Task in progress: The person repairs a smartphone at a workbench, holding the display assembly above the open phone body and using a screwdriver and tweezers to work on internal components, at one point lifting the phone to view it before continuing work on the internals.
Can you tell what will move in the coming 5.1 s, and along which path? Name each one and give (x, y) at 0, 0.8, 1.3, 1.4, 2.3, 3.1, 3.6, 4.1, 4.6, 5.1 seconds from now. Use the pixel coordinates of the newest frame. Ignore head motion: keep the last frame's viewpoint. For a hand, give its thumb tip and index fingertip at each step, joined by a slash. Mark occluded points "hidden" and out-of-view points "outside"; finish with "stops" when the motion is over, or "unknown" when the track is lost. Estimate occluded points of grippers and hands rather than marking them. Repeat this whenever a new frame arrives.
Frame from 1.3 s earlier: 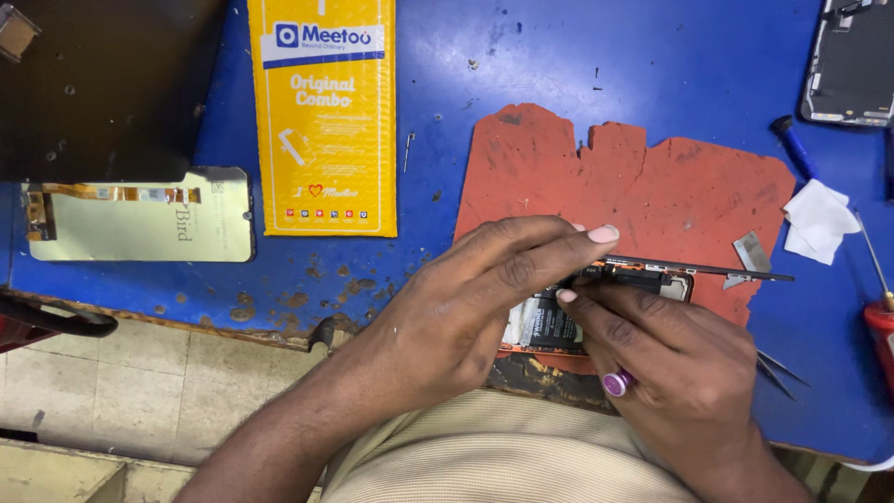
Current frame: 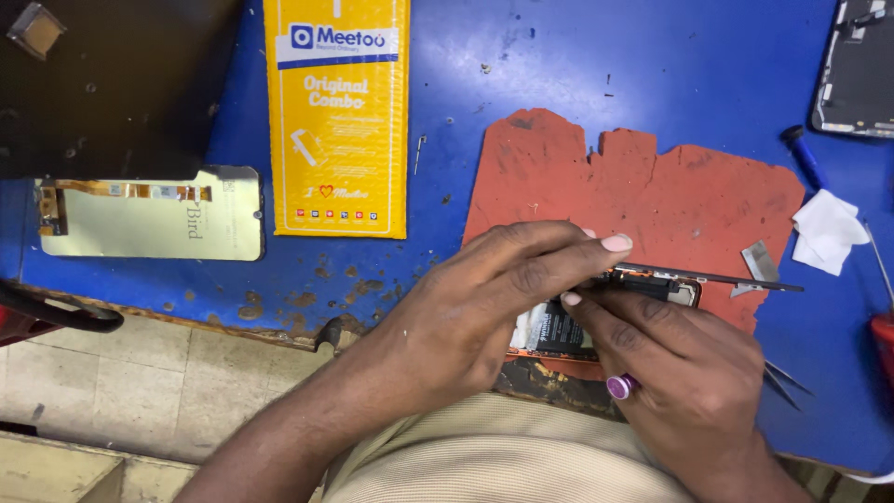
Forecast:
purple precision screwdriver: (617, 377) (596, 387) (637, 408) (675, 417) (599, 399) outside outside (831, 26) (804, 27) outside
left hand: (508, 309)/(609, 251) (527, 312)/(618, 239) (520, 305)/(614, 242) (522, 307)/(611, 243) (519, 308)/(604, 243) (513, 297)/(597, 240) stops
right hand: (590, 322)/(577, 294) (599, 340)/(572, 301) (628, 333)/(612, 306) (650, 331)/(642, 305) (585, 356)/(568, 317) outside outside (790, 33)/outside (775, 28)/outside outside

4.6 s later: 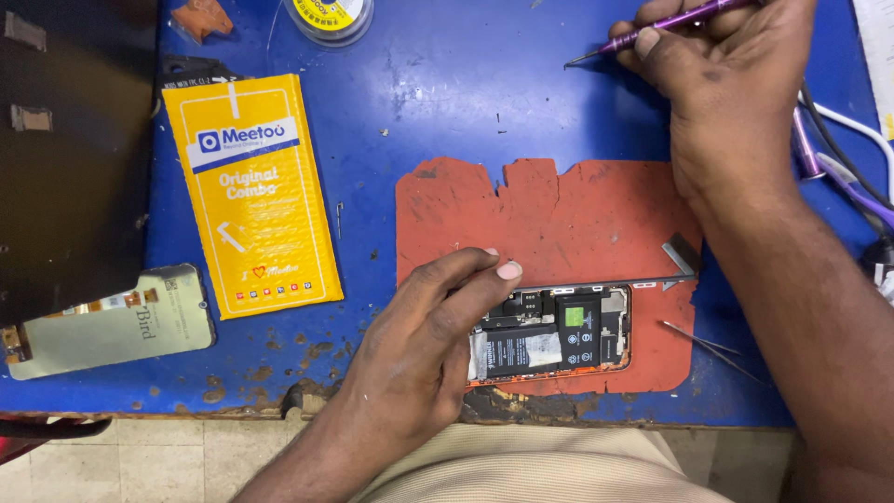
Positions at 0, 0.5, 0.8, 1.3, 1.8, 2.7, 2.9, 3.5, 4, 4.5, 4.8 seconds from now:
purple precision screwdriver: (668, 25) (802, 99) (802, 286) (623, 314) (618, 313) (609, 347) (590, 341) (559, 317) (551, 318) stops
black phone display assembly: (587, 286) (588, 283) (586, 279) (582, 274) stops
left hand: (458, 327)/(506, 266) (458, 324)/(509, 262) (458, 318)/(512, 257) (467, 325)/(518, 250) (463, 326)/(526, 251) (461, 329)/(525, 251) (465, 326)/(527, 246) stops
right hand: (644, 30)/outside (809, 126)/(811, 107) (790, 300)/(836, 279) (608, 320)/(676, 291) (602, 321)/(666, 303) (583, 348)/(636, 334) (575, 347)/(600, 347) (566, 345)/(592, 327) (556, 336)/(581, 315) (558, 354)/(571, 338) (560, 355)/(578, 342)

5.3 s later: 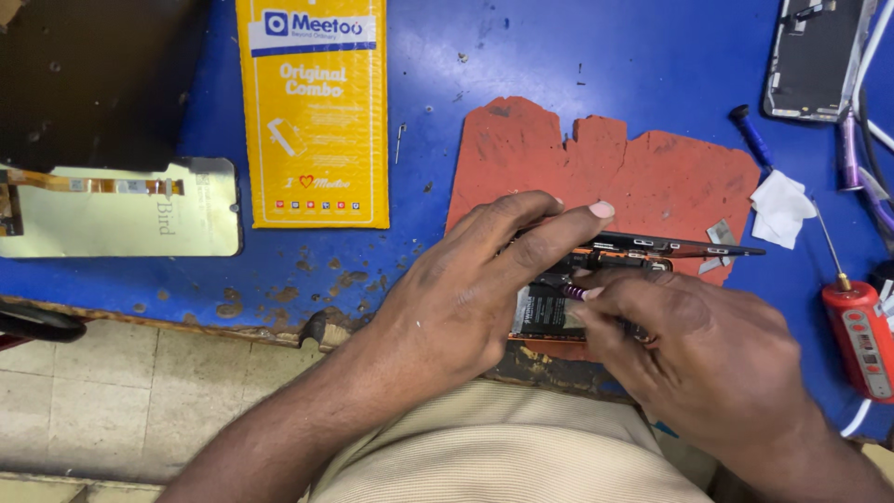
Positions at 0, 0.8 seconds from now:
purple precision screwdriver: (578, 292) (819, 271)
right hand: (584, 317)/(607, 302) (735, 302)/(781, 275)

